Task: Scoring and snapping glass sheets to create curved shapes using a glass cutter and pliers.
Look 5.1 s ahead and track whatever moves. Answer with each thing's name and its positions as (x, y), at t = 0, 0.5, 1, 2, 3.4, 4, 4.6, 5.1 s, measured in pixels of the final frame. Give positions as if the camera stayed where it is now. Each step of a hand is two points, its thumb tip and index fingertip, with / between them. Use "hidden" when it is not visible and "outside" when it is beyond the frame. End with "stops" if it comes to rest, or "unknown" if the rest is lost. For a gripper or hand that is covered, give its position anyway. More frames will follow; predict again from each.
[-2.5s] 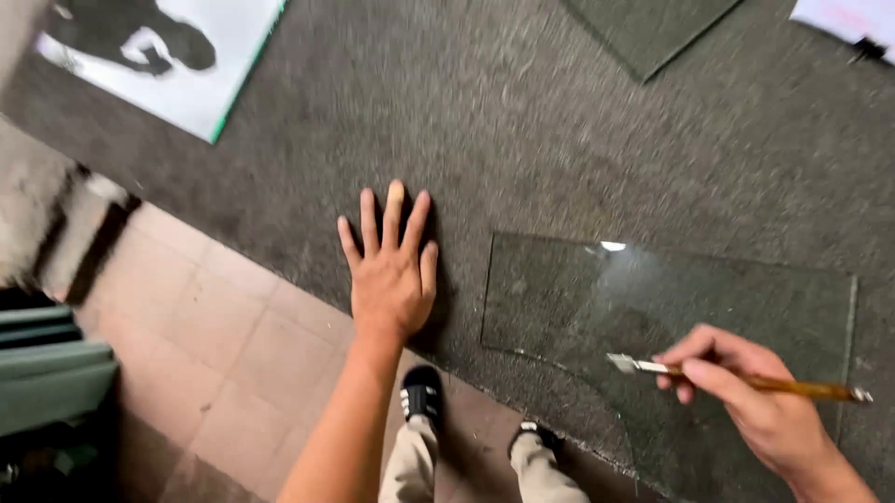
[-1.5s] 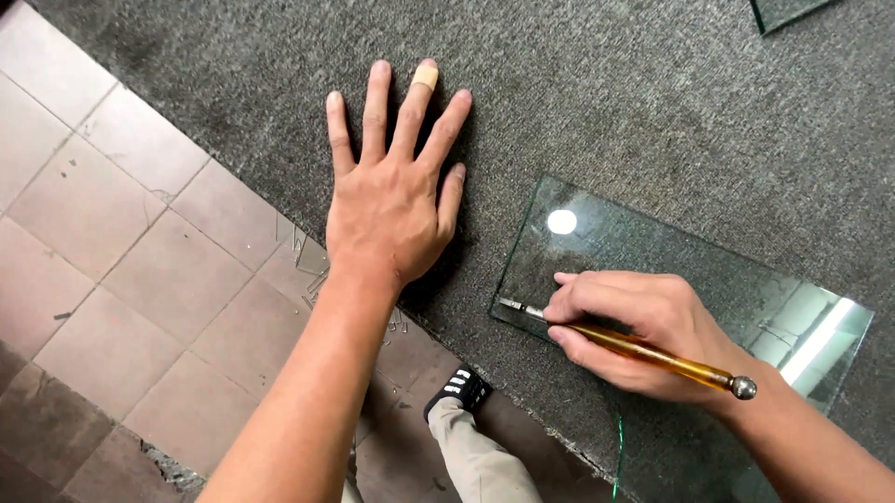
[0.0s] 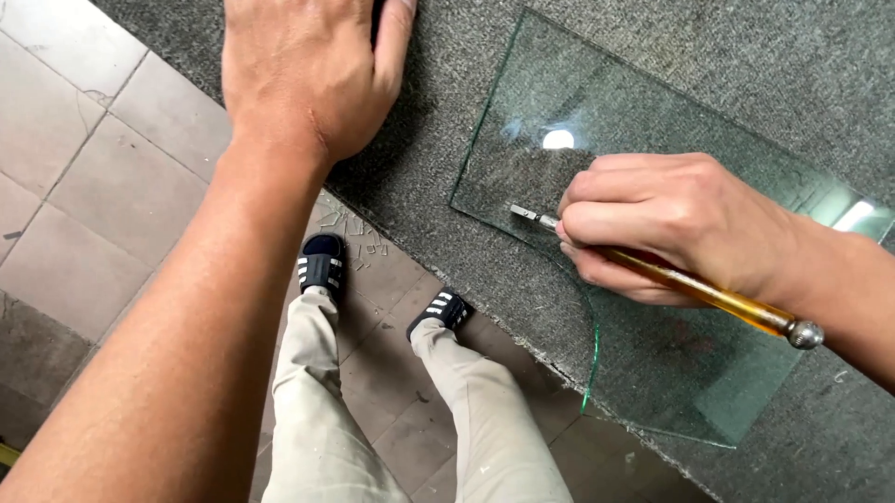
amber-handled glass cutter: (664, 274) (706, 305) (720, 351) (673, 470) (460, 484) (441, 412) (401, 398) (400, 400)
clear glass sheet with curved cutout: (664, 231) (664, 231) (664, 231) (664, 231) (651, 316) (614, 314) (600, 300) (596, 299)
right hand: (558, 233)/(608, 248) (599, 257)/(647, 276) (636, 290)/(680, 321) (637, 393)/(645, 422) outside/(472, 465) (487, 436)/(441, 415) (434, 418)/(410, 396) (435, 420)/(414, 398)

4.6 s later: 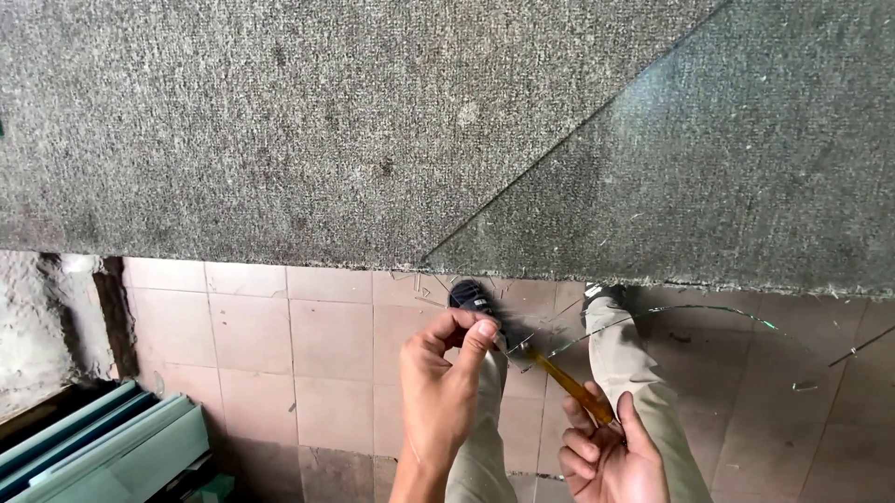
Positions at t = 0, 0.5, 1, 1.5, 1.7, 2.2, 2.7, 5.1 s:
amber-handled glass cutter: (580, 395) (578, 399) (588, 393) (606, 372) (610, 371) (616, 393) (638, 386) (661, 456)
clear glass sheet with curved cutout: (706, 189) (700, 191) (708, 187) (730, 173) (736, 173) (733, 197) (723, 199) (646, 188)
left hand: (489, 323)/(494, 333) (489, 323)/(494, 336) (491, 325)/(498, 340) (491, 325)/(498, 341) (486, 328)/(493, 342) (479, 365)/(481, 379) (469, 368)/(465, 383) (417, 346)/(425, 357)
right hand: (626, 400)/(587, 389) (626, 400)/(587, 391) (635, 399)/(597, 382) (655, 390)/(618, 370) (660, 387)/(620, 362) (660, 402)/(627, 385) (678, 401)/(649, 376) (722, 453)/(682, 432)

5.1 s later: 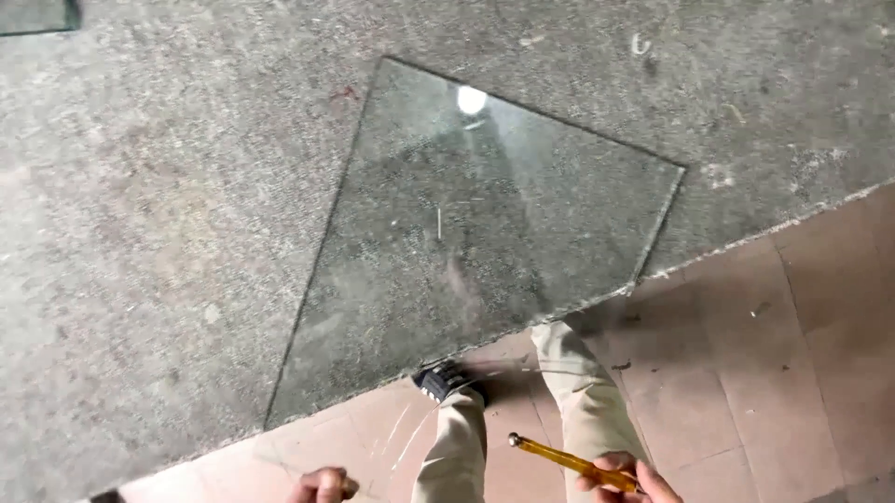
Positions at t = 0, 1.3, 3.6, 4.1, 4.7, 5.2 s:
amber-handled glass cutter: (587, 469) (502, 479) (527, 398) (549, 401) (536, 405) (533, 401)
clear glass sheet with curved cutout: (468, 245) (501, 228) (477, 225) stops
left hand: (324, 474)/(339, 478) (361, 457)/(371, 464) (352, 426)/(358, 438) (356, 427)/(363, 439) (370, 441)/(373, 455) (369, 442)/(369, 457)
right hand: (636, 442)/(597, 438) (545, 464)/(520, 474) (541, 387)/(531, 416) (563, 392)/(577, 404) (583, 385)/(543, 395) (575, 396)/(538, 398)

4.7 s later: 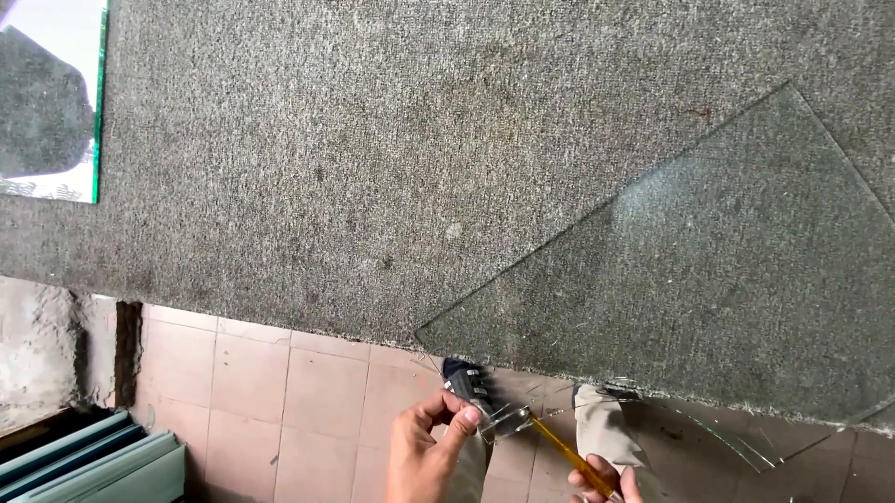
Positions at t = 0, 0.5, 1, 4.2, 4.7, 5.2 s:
amber-handled glass cutter: (576, 461) (575, 456) (575, 469) (624, 501) outside outside
clear glass sheet with curved cutout: (706, 286) (713, 282) (712, 281) (662, 290) (626, 292) hidden
left hand: (478, 408)/(474, 422) (479, 410)/(472, 422) (479, 410)/(473, 424) (445, 410)/(448, 401) (427, 419)/(434, 432) unknown
right hand: (633, 470)/(591, 456) (619, 475)/(583, 456) (619, 475)/(584, 460) (635, 459)/(655, 502) outside outside

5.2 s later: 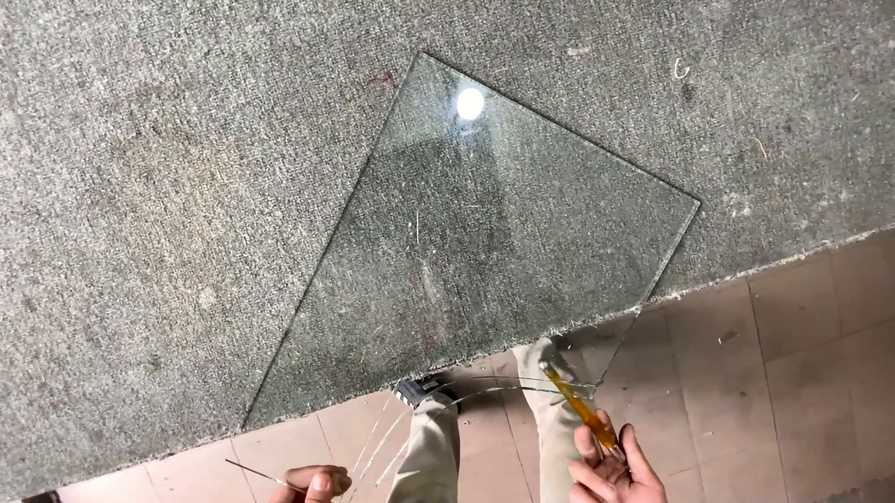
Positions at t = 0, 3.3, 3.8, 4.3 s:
amber-handled glass cutter: (593, 423) (753, 405) (702, 261) (627, 271)
clear glass sheet with curved cutout: hidden (520, 224) (489, 221) (390, 159)
right hand: (628, 431)/(601, 419) (748, 383)/(735, 401) (709, 207)/(675, 247) (612, 230)/(577, 147)

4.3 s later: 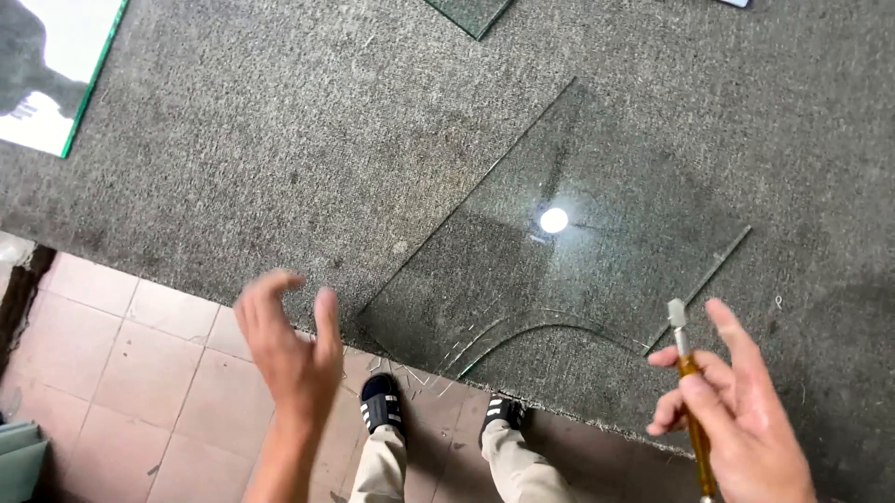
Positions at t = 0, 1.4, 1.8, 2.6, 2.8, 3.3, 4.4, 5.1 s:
amber-handled glass cutter: (695, 412) (566, 399) (547, 397) (591, 384) (583, 379) (580, 402) (635, 414) (648, 403)
left hand: (323, 291)/(305, 287) (322, 221)/(296, 189) (320, 221)/(293, 188) (321, 216)/(294, 181) stops
right hand: (702, 379)/(701, 315) (525, 365)/(529, 364) (513, 357)/(518, 362) (557, 345)/(560, 349) (553, 339)/(555, 346) (556, 360)/(558, 372) (605, 364)/(608, 378) (619, 362)/(627, 380)

